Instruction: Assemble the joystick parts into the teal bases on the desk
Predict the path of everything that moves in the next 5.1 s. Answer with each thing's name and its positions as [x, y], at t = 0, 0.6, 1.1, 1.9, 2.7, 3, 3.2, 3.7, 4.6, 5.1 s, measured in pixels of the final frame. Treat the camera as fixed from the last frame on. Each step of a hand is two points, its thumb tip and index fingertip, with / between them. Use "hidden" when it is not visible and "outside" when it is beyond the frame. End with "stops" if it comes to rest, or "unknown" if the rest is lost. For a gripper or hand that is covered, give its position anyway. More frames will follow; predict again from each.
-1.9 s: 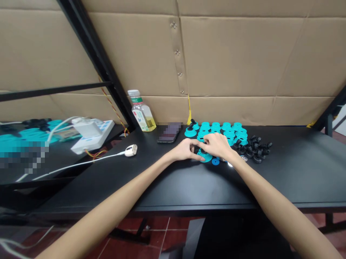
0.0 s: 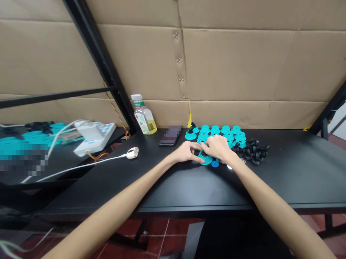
teal round base: [205, 159] [204, 159] [204, 158] [205, 160] [204, 159] [204, 157] [203, 159] [203, 158] [189, 143] [188, 142]
black joystick knob: [198, 152] [198, 152] [202, 150] hidden [198, 152] [198, 151] [201, 151] [195, 145] [187, 138] [188, 136]
left hand: [204, 163]/[206, 155] [205, 163]/[204, 154] [204, 163]/[204, 155] [204, 164]/[204, 155] [204, 164]/[204, 155] [206, 161]/[205, 152] [203, 161]/[206, 150] [206, 163]/[205, 154] [192, 145]/[188, 138] [193, 138]/[192, 132]
right hand: [201, 143]/[208, 147] [203, 149]/[209, 153] [205, 152]/[202, 152] [199, 144]/[209, 151] [203, 151]/[209, 152] [202, 148]/[208, 152] [203, 150]/[208, 153] [202, 149]/[208, 153] [206, 136]/[215, 147] [213, 134]/[219, 143]

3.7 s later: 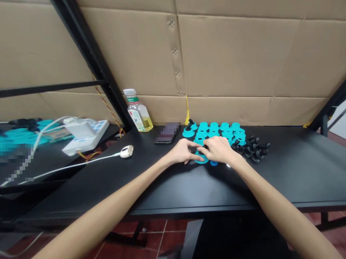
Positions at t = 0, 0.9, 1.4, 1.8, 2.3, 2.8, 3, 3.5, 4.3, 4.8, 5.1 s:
teal round base: [202, 158] [187, 141] stops
black joystick knob: [194, 144] [185, 136] stops
teal round base: hidden [200, 141] [200, 141] [201, 142] [198, 146] [196, 147] [195, 147] [202, 157] stops
silver metal disc: hidden [209, 148] [209, 148] [209, 148] [211, 150] [210, 148] [209, 148] [204, 148] [203, 153] stops
left hand: [205, 161]/[204, 153] [190, 142]/[186, 135] [192, 135]/[190, 129] [199, 147]/[201, 142] [199, 146]/[197, 147] [200, 150]/[199, 140] [199, 150]/[197, 138] [203, 161]/[207, 143] [206, 162]/[207, 153] stops
right hand: [200, 147]/[207, 151] [205, 133]/[214, 145] [212, 132]/[218, 141] [214, 135]/[220, 142] [208, 150]/[216, 152] [212, 147]/[211, 149] [212, 146]/[211, 148] [206, 146]/[206, 147] [205, 151]/[204, 152] [205, 150]/[201, 149] [220, 137]/[215, 137]

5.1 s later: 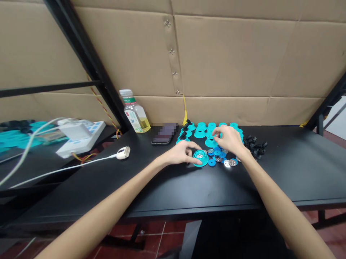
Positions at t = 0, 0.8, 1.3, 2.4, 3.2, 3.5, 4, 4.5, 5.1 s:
small teal ring insert: hidden [216, 152] [216, 146] [195, 152] stops
left hand: [201, 164]/[202, 153] [198, 158]/[196, 148] [200, 160]/[198, 149] stops
right hand: [217, 137]/[213, 137] [215, 156]/[217, 152] [219, 143]/[216, 147] [199, 150]/[195, 151] [224, 146]/[220, 148] [227, 148]/[223, 149] [225, 143]/[222, 146] [216, 147]/[216, 148] [220, 150]/[216, 150]

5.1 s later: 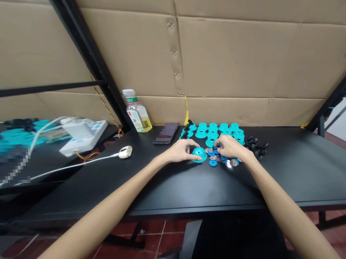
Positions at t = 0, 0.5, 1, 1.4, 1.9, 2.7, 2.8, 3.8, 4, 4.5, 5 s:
small blue washer: [216, 150] [215, 150] [215, 144] [202, 150] [200, 152] stops
left hand: [202, 159]/[199, 149] [203, 159]/[199, 149] [202, 160]/[199, 150] [205, 160]/[202, 150] [205, 159]/[203, 149] [199, 158]/[200, 153] [199, 158]/[200, 153] [200, 158]/[199, 153] [200, 159]/[199, 154] [202, 160]/[199, 153] [202, 163]/[205, 143]
right hand: [221, 150]/[217, 150] [210, 149]/[217, 152] [216, 141]/[217, 145] [203, 146]/[203, 149] [203, 150]/[201, 150] [210, 151]/[201, 152] [209, 151]/[200, 151] [210, 151]/[203, 153] [209, 153]/[202, 153] [234, 138]/[233, 138] [235, 144]/[232, 142]

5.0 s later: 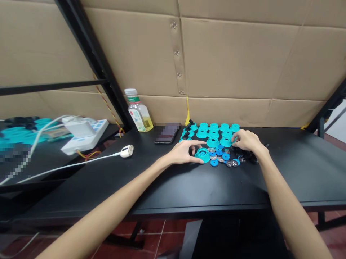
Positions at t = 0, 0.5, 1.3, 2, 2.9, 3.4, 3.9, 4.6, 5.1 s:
black joystick knob: [236, 143] [206, 149] [204, 148] [204, 150] [204, 151] [203, 152] [203, 151] stops
left hand: [203, 163]/[206, 144] [206, 162]/[205, 152] [206, 163]/[203, 153] [205, 163]/[202, 153] [206, 163]/[203, 155] [206, 163]/[203, 154] [205, 163]/[201, 154] [205, 163]/[201, 155] [205, 163]/[197, 156]
right hand: [236, 145]/[233, 143] [207, 144]/[205, 146] [203, 151]/[200, 150] [205, 150]/[202, 153] stops

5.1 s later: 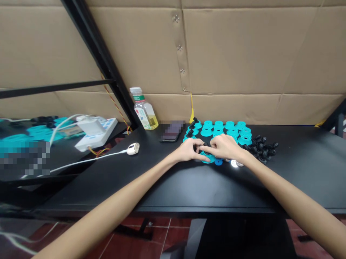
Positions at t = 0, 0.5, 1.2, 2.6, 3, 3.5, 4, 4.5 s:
left hand: [209, 162]/[201, 154] [210, 161]/[205, 153] [210, 162]/[207, 150] [210, 161]/[205, 152] [211, 161]/[206, 151] [211, 160]/[209, 151] [210, 160]/[208, 151] [211, 160]/[206, 152]
right hand: [202, 147]/[214, 153] [204, 146]/[212, 148] [208, 149]/[205, 148] [202, 144]/[212, 150] [208, 148]/[209, 150] [202, 142]/[217, 149] [204, 147]/[216, 153] [205, 148]/[209, 150]

